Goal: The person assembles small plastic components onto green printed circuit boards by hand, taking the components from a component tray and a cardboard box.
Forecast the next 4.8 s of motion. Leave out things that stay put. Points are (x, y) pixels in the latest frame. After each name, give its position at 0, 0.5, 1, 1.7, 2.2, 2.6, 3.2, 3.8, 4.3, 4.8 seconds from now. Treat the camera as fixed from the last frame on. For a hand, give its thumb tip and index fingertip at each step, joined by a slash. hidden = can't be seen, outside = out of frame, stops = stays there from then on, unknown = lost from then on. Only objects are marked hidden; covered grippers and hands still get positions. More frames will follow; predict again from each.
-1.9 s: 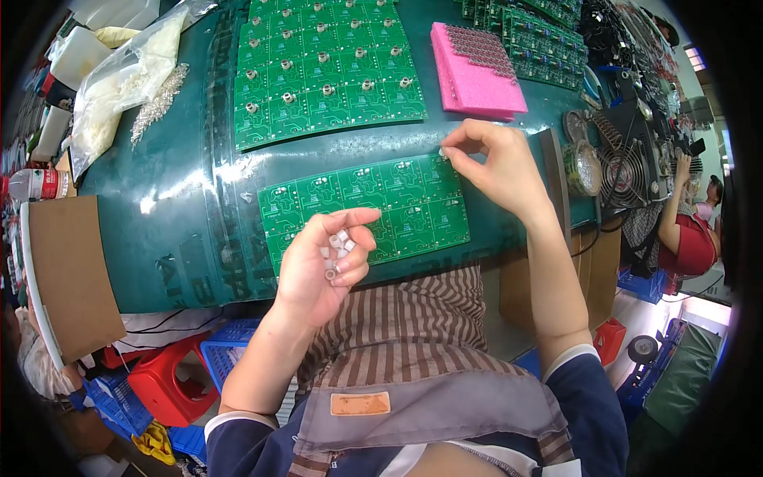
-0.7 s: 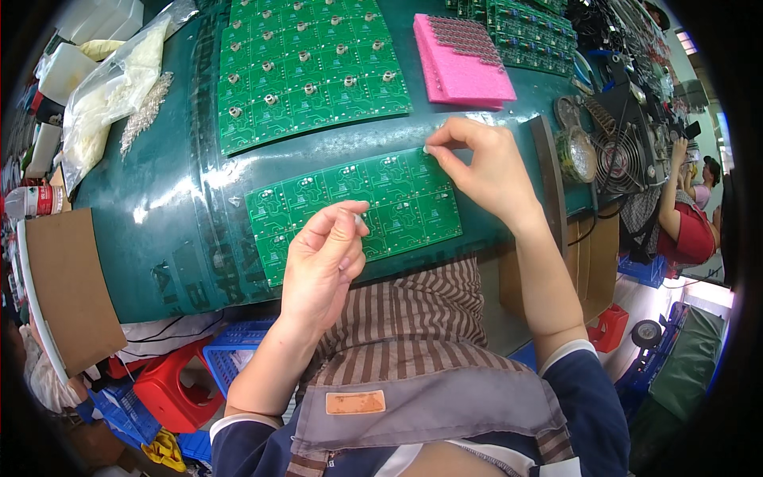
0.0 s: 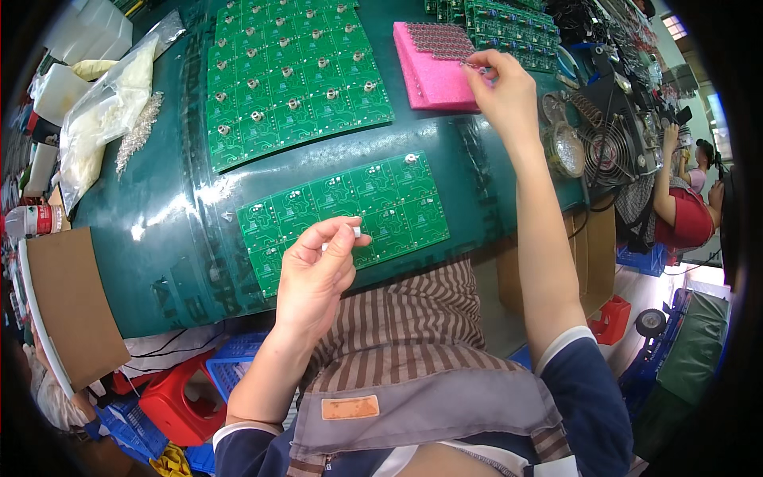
handful of white plastic spacers: (327, 244) (327, 246) (331, 247) (339, 270) (344, 271) (339, 265) (335, 263) (331, 261) stops
small metal component with white spacer: hidden (410, 123) (386, 214) (373, 165) (369, 162) (368, 163) (369, 166) stops
small metal component with white spacer: hidden hidden hidden hidden hidden hidden hidden (479, 67) (435, 110) (364, 238)
left hand: (344, 228)/(356, 219) (352, 227)/(360, 216) (356, 225)/(363, 213) (336, 228)/(356, 220) (339, 226)/(363, 214) (337, 227)/(360, 212) (341, 225)/(358, 217) (355, 233)/(365, 222) (349, 235)/(359, 223) (354, 244)/(357, 227)
right hand: (468, 68)/(474, 60) (417, 127)/(422, 120) (396, 215)/(394, 206) (386, 162)/(387, 154) (386, 158)/(384, 153) (385, 158)/(382, 150) (381, 163)/(383, 156) (484, 68)/(491, 65) (452, 104)/(450, 103) (379, 242)/(377, 235)

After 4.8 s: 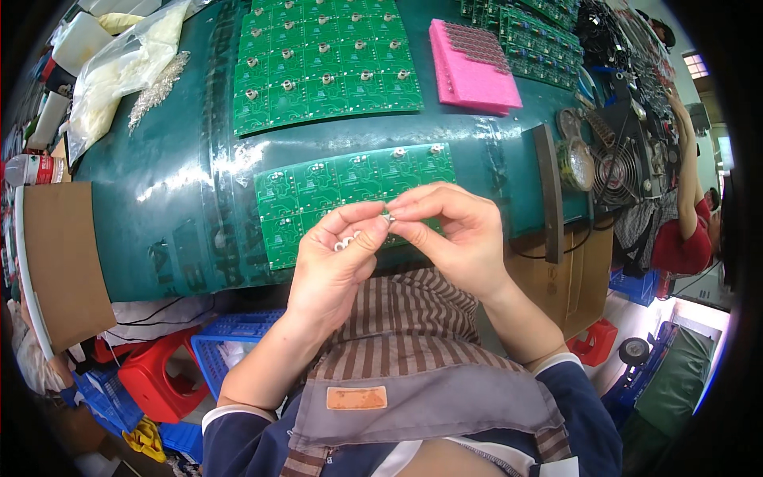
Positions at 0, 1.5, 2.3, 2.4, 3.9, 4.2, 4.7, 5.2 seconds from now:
handful of white plastic spacers: (345, 242) hidden (342, 253) (342, 254) (342, 276) (341, 269) (341, 269) (346, 277)
small metal component with white spacer: (389, 216) (357, 156) stops
small metal component with white spacer: hidden hidden (457, 44) (458, 45) (317, 160) (317, 158) (315, 163) (315, 164)
left hand: (374, 223)/(378, 207) (355, 214)/(376, 205) (371, 226)/(380, 215) (372, 226)/(381, 215) (342, 241)/(359, 224) (332, 236)/(358, 221) (335, 237)/(358, 222) (342, 240)/(362, 224)
right hand: (401, 223)/(400, 216) (367, 161)/(374, 155) (458, 48)/(464, 44) (459, 46)/(465, 43) (329, 155)/(326, 146) (328, 155)/(328, 146) (330, 159)/(331, 153) (335, 160)/(332, 156)

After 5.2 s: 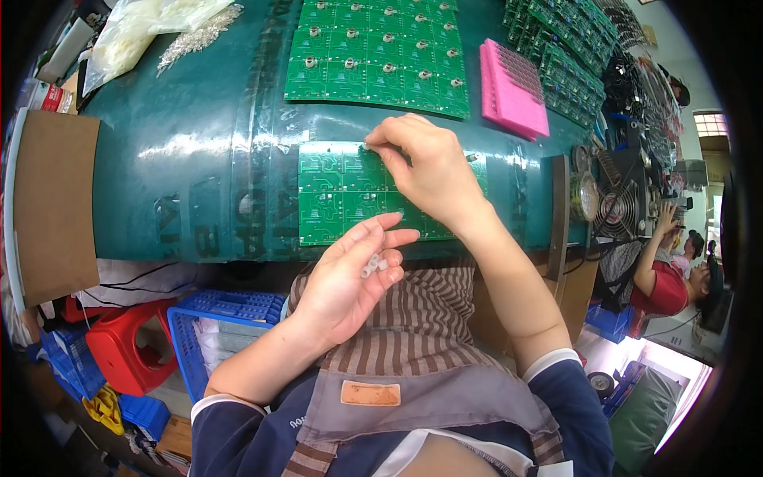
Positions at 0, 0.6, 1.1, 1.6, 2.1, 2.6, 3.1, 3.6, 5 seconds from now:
handful of white plastic spacers: (373, 265) (377, 274) (366, 237) (356, 238) (341, 240) (352, 247) (363, 253) (363, 254) (343, 242)
small metal component with white spacer: hidden hidden (520, 78) (421, 210) (385, 207) (318, 143) (319, 144) stops
left hand: (378, 226)/(394, 215) (386, 228)/(401, 232) (394, 222)/(405, 213) (389, 221)/(398, 203) (374, 223)/(380, 198) (365, 219)/(377, 199) (356, 212)/(381, 203) (351, 209)/(380, 205) (371, 218)/(384, 203)
right hand: (383, 147)/(382, 142) (502, 81)/(505, 79) (517, 85)/(522, 84) (422, 220)/(425, 206) (395, 207)/(395, 198) (333, 137)/(333, 133) (337, 145)/(338, 139) (335, 149)/(339, 142) (426, 178)/(428, 168)

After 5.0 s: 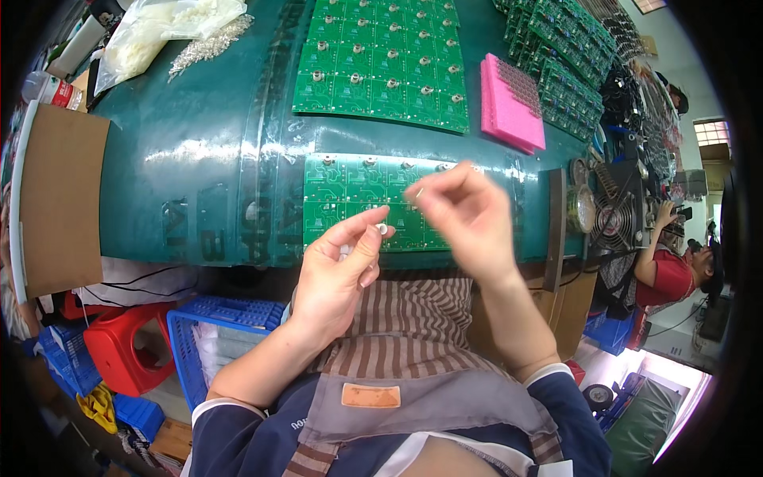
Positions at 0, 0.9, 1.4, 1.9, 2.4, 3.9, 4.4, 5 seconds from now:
handful of white plastic spacers: (346, 249) (338, 261) (360, 278) (353, 300) (345, 321) (344, 269) (346, 269) (357, 290)
small metal component with white spacer: (417, 194) (378, 242) (330, 202) stops
small metal component with white spacer: hidden hidden hidden hidden hidden (453, 163) (389, 247) (369, 202)
left hand: (373, 227)/(386, 213) (370, 243)/(372, 236) (370, 275)/(388, 268) (370, 277)/(397, 283) (368, 284)/(397, 277) (375, 254)/(383, 243) (382, 255)/(387, 239) (367, 259)/(380, 242)
right hand: (427, 189)/(429, 180) (389, 245)/(389, 233) (340, 201)/(343, 193) (343, 201)/(343, 194) (344, 201)/(343, 194) (463, 166)/(460, 157) (404, 254)/(402, 247) (383, 200)/(383, 194)

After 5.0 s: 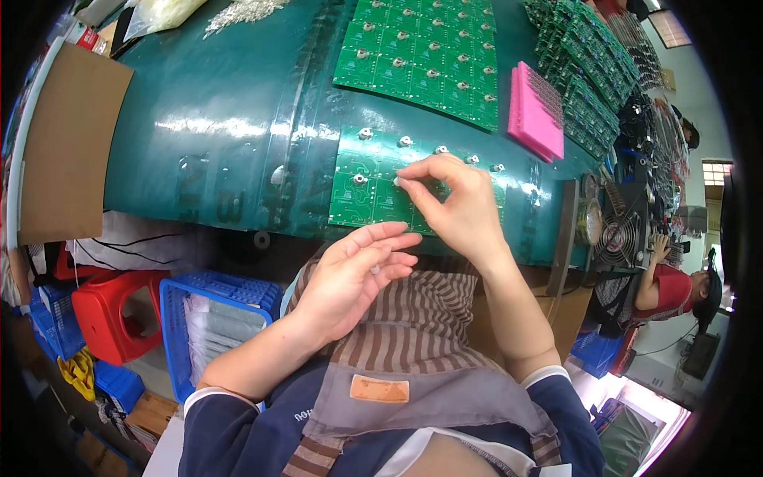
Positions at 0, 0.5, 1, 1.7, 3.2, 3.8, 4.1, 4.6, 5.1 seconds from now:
handful of white plastic spacers: (374, 270) (372, 268) (373, 264) hidden (384, 243) (391, 260) (389, 261) (386, 264) (383, 267)
small metal component with white spacer: hidden hidden hidden hidden (436, 229) (438, 187) stops
left hand: (390, 239)/(402, 224) (381, 228)/(401, 225) (380, 233)/(400, 228) (376, 236)/(394, 236) (425, 233)/(427, 216) (420, 253)/(432, 239) (408, 244)/(427, 238) (405, 243)/(423, 236) (414, 244)/(421, 239)
right hand: (412, 181)/(412, 176) (416, 179)/(414, 173) (416, 186)/(415, 180) (426, 186)/(425, 172) (443, 240)/(448, 233) (449, 187)/(449, 182) (449, 188)/(448, 182) (447, 189)/(446, 183) (445, 195)/(449, 190)

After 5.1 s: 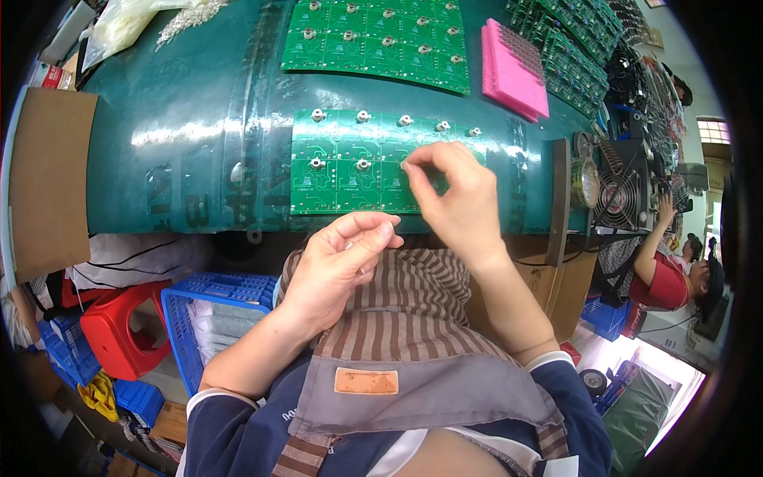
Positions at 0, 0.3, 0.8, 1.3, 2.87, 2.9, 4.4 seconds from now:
handful of white plastic spacers: (355, 254) (351, 250) (363, 245) (367, 231) (380, 249) (382, 247) (376, 236)
small metal component with white spacer: hidden hidden (536, 77) (428, 217) (441, 167) (441, 168) (447, 170)
left hand: (385, 227)/(395, 220) (391, 246)/(392, 230) (400, 243)/(401, 228) (410, 229)/(408, 211) (381, 214)/(408, 220) (381, 215)/(408, 218) (413, 229)/(416, 217)
right hand: (416, 170)/(419, 164) (424, 169)/(429, 152) (538, 78)/(544, 83) (435, 221)/(441, 212) (454, 169)/(458, 164) (454, 170)/(458, 164) (475, 170)/(475, 162)

